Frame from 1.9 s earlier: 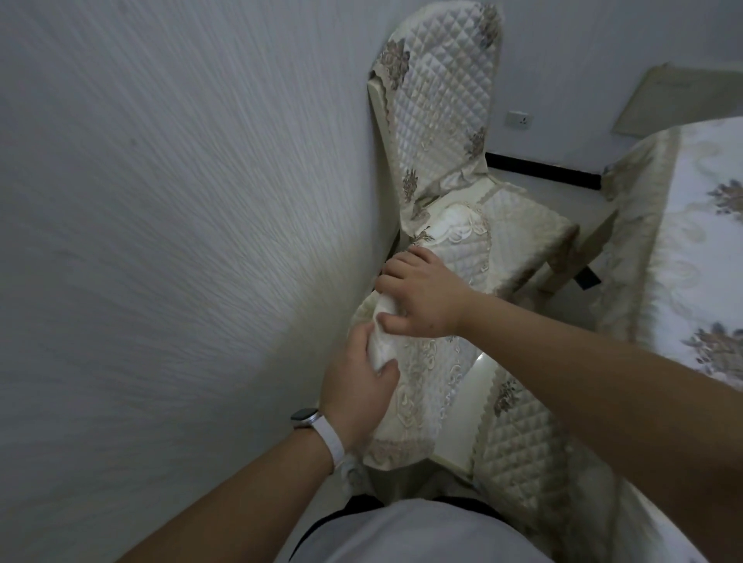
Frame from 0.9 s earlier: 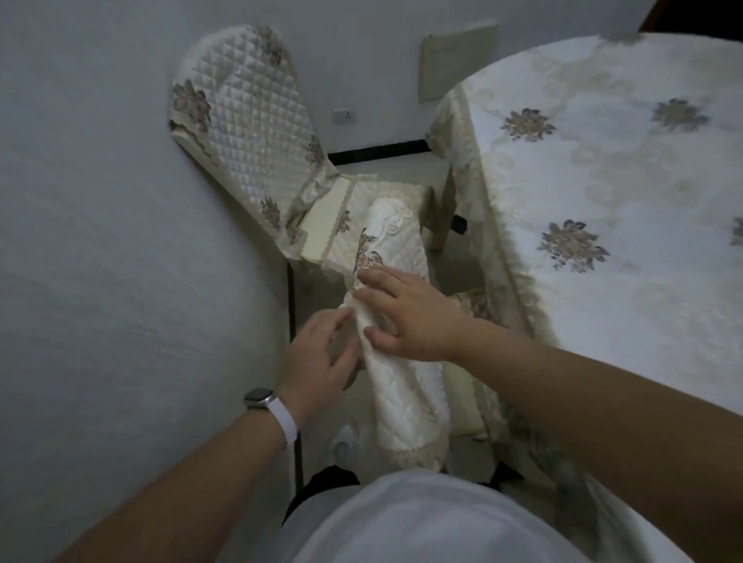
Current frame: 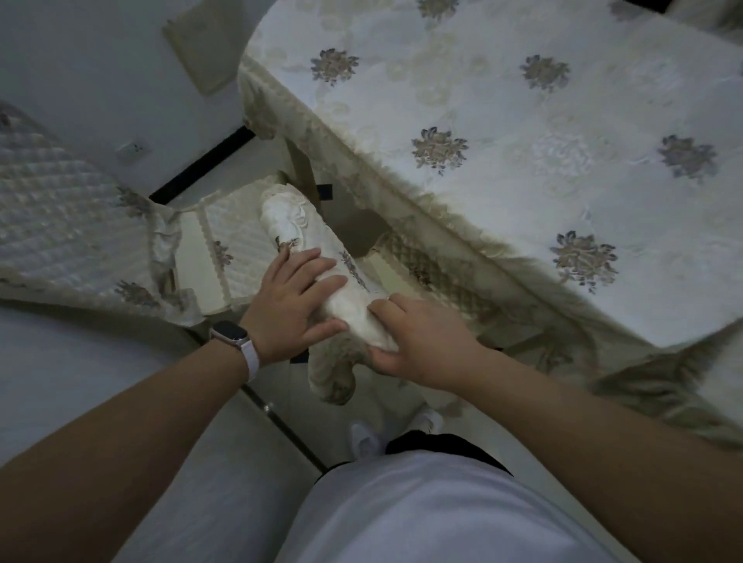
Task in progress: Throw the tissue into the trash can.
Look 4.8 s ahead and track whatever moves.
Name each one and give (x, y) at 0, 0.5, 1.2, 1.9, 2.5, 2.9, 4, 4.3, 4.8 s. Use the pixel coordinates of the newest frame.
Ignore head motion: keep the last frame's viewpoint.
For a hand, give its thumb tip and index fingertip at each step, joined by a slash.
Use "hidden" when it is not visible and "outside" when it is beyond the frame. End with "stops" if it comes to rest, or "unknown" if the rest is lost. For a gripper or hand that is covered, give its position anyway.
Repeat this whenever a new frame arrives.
dining chair with cream quilted floral cover: (342, 302) (385, 297) (431, 299) (442, 307) (446, 287) (431, 279) (431, 279) hidden hidden
left hand: (348, 318)/(340, 275) (411, 290)/(389, 257) (415, 246)/(415, 229) (421, 224)/(419, 212) (430, 208)/(431, 193) (411, 194)/(419, 183) (110, 189)/(107, 179) (42, 174)/(38, 165) outside
right hand: (366, 352)/(373, 313) (435, 320)/(443, 293) (455, 284)/(480, 271) (457, 255)/(486, 255) (463, 238)/(492, 238) (449, 216)/(463, 203) (179, 156)/(195, 144) (101, 156)/(111, 144) (18, 150)/(29, 147)

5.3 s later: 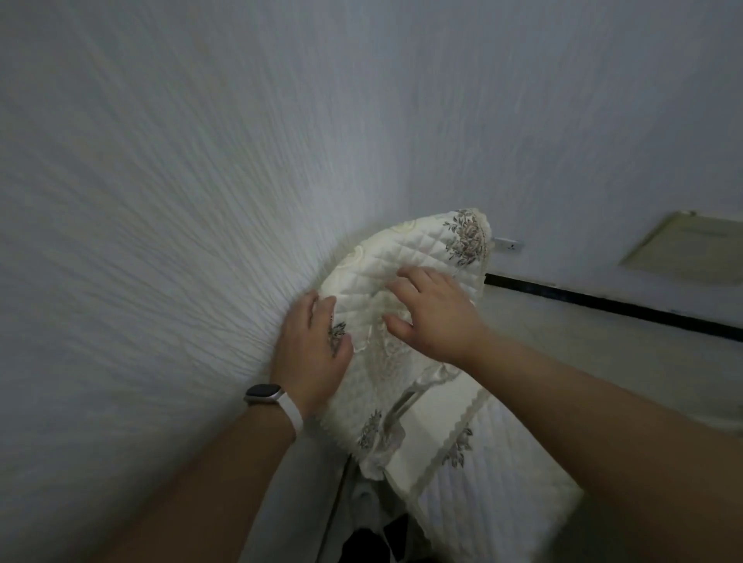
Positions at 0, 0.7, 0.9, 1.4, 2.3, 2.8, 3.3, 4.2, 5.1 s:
dining chair with cream quilted floral cover: (389, 342) (405, 320) (410, 320) (417, 332) (454, 402) (427, 438) (402, 460) (408, 454) (410, 464)
left hand: (346, 333)/(329, 302) (355, 306)/(343, 272) (363, 300)/(347, 262) (369, 298)/(352, 273) (415, 400)/(399, 386) (372, 451)/(355, 430) (339, 504)/(319, 484) (357, 498)/(351, 434) (347, 501)/(341, 442)
right hand: (389, 314)/(395, 290) (376, 254)/(387, 223) (382, 249)/(393, 216) (390, 268)/(401, 233) (435, 365)/(441, 314) (391, 416)/(397, 350) (354, 464)/(356, 395) outside outside

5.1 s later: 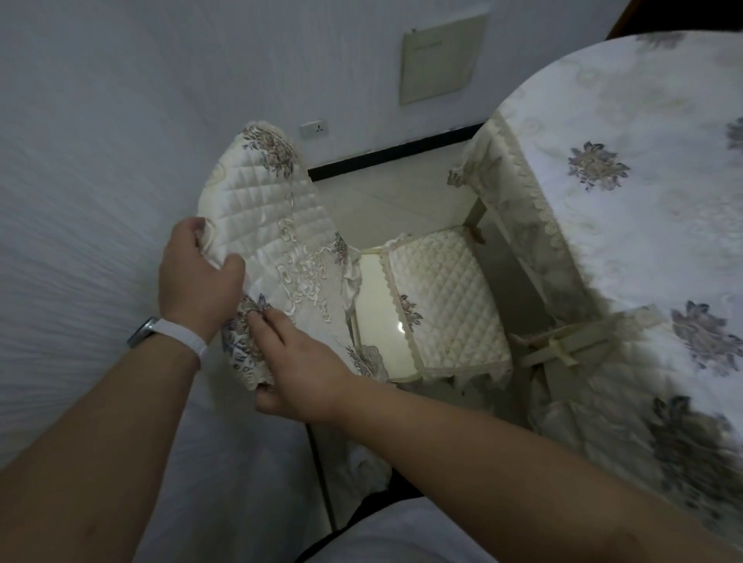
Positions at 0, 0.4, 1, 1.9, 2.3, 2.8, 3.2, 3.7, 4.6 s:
dining chair with cream quilted floral cover: (650, 412) (650, 412) (650, 412) (650, 412) (650, 412) (689, 496) (701, 514) outside outside
dining chair with cream quilted floral cover: (300, 267) (301, 261) (321, 282) (536, 393) stops
left hand: (230, 253)/(201, 220) (259, 258)/(227, 225) (267, 265)/(231, 231) (628, 401)/(634, 361) (714, 463)/(710, 411) (725, 472)/(712, 424) (725, 485)/(717, 440) outside outside
right hand: (258, 393)/(254, 308) (289, 404)/(282, 314) (301, 402)/(298, 326) (661, 416)/(669, 388) (738, 491)/outside outside outside outside outside

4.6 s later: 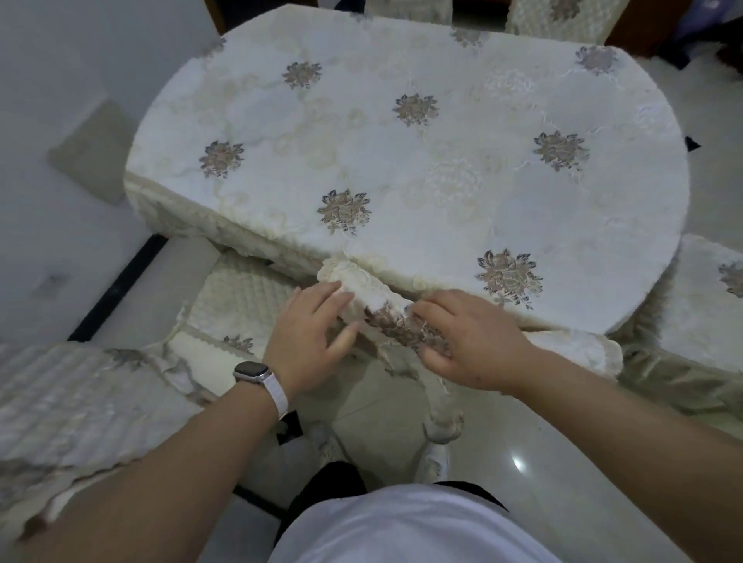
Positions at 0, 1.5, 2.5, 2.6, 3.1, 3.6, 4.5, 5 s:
dining chair with cream quilted floral cover: (128, 389) (128, 389) outside outside outside outside (63, 324) (90, 267)
left hand: (355, 322)/(348, 299) outside outside outside outside outside (54, 349)/(24, 326) (82, 286)/(71, 258)
right hand: (425, 346)/(417, 313) outside outside outside outside (16, 498)/outside (84, 364)/(73, 332) (92, 293)/(95, 273)

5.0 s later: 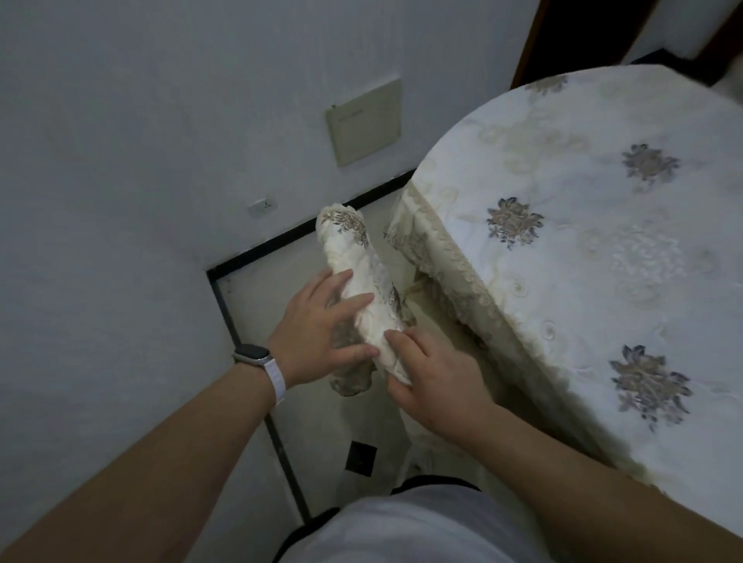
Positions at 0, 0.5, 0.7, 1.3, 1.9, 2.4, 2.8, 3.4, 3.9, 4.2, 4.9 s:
dining chair with cream quilted floral cover: (626, 550) (626, 550) (626, 550) (626, 550) (626, 550) (626, 550) (626, 550) (626, 550) (626, 550) outside outside
dining chair with cream quilted floral cover: (374, 308) (416, 299) (415, 308) (414, 305) (437, 292) (437, 290) (432, 302) stops
left hand: (377, 350)/(369, 297) (403, 294)/(412, 262) (399, 287)/(415, 264) (395, 280)/(410, 261) (419, 262)/(429, 248) (415, 261)/(432, 251) (464, 334)/(490, 321) outside outside outside outside
right hand: (386, 370)/(390, 337) (453, 353)/(464, 326) (450, 354)/(466, 328) (427, 317)/(458, 324) (449, 297)/(480, 303) (443, 296)/(478, 298) (511, 371)/(544, 369) outside outside outside outside

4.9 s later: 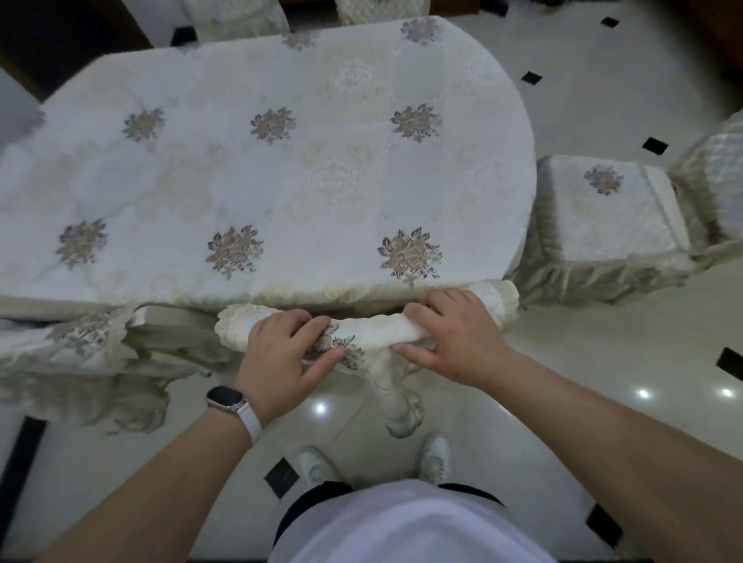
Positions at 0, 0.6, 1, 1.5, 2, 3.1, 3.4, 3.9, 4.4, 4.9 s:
dining chair with cream quilted floral cover: (377, 342) (361, 348) (326, 341) (293, 338) (290, 337) (145, 385) (145, 385) hidden hidden hidden
left hand: (339, 345)/(324, 323) (318, 344)/(303, 320) (275, 339)/(263, 316) (242, 335)/(234, 317) (242, 340)/(236, 315) outside outside outside outside outside
right hand: (396, 342)/(412, 313) (372, 343)/(390, 319) (327, 335)/(351, 313) (295, 334)/(321, 313) (299, 338)/(319, 313) outside outside outside outside outside

